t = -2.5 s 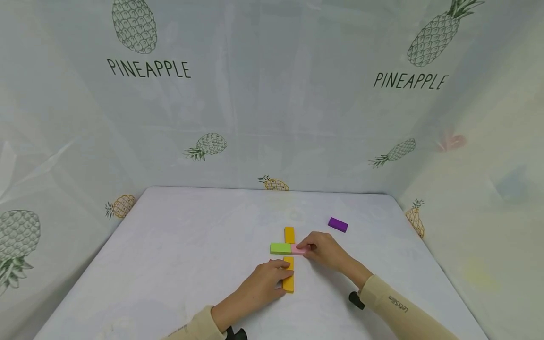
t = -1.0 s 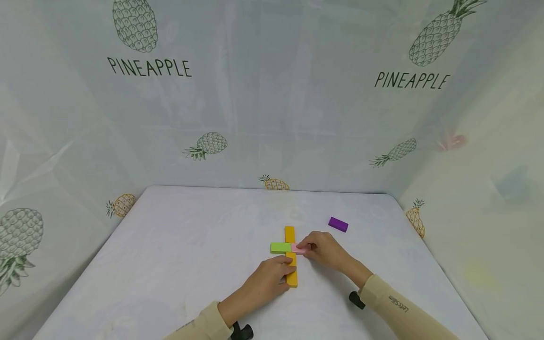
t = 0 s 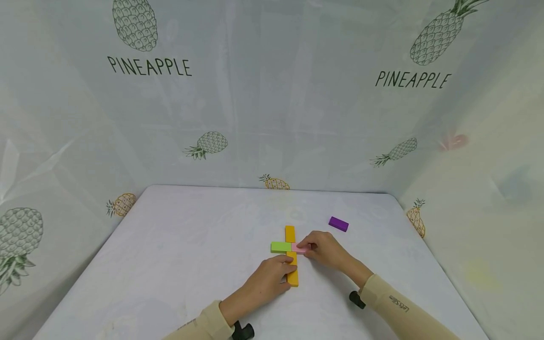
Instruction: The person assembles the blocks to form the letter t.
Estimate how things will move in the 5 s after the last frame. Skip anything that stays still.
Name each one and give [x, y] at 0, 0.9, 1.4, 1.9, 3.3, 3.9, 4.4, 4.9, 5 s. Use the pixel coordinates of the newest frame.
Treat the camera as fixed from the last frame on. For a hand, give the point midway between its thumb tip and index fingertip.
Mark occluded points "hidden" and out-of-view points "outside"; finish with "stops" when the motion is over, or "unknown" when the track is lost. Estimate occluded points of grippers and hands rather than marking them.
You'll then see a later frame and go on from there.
small red-orange block: hidden hidden [273, 266] [273, 266] [272, 267] [273, 268] [271, 275] [276, 286] [278, 288]
left hand: [295, 283] [295, 282] [283, 269] [276, 269] [272, 272] [273, 274] [271, 281] [277, 294] [279, 296]

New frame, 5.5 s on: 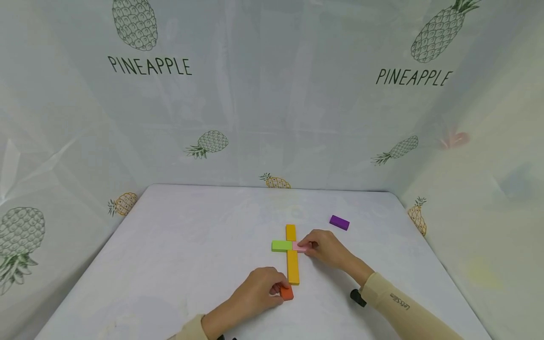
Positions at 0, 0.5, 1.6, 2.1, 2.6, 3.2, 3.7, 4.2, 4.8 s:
small red-orange block: [286, 292] [293, 294] [295, 294] stops
left hand: [288, 301] [295, 303] [297, 300] stops

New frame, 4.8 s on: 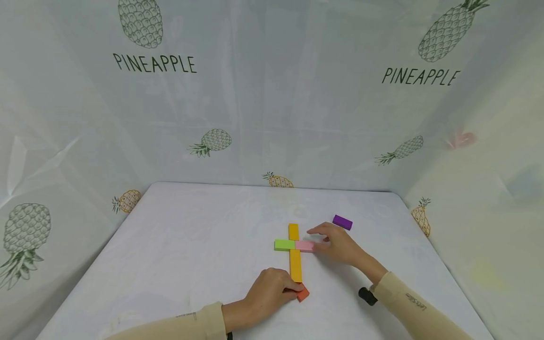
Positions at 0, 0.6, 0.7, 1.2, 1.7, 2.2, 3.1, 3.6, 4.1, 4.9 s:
purple block: [343, 222] [343, 222] [343, 222] [343, 222] [343, 222] [343, 225] [340, 267] [331, 296] [325, 300] [323, 302]
right hand: [313, 243] [342, 228] [344, 229] [348, 226] [350, 226] [352, 228] [349, 273] [338, 304] [331, 308] [328, 311]

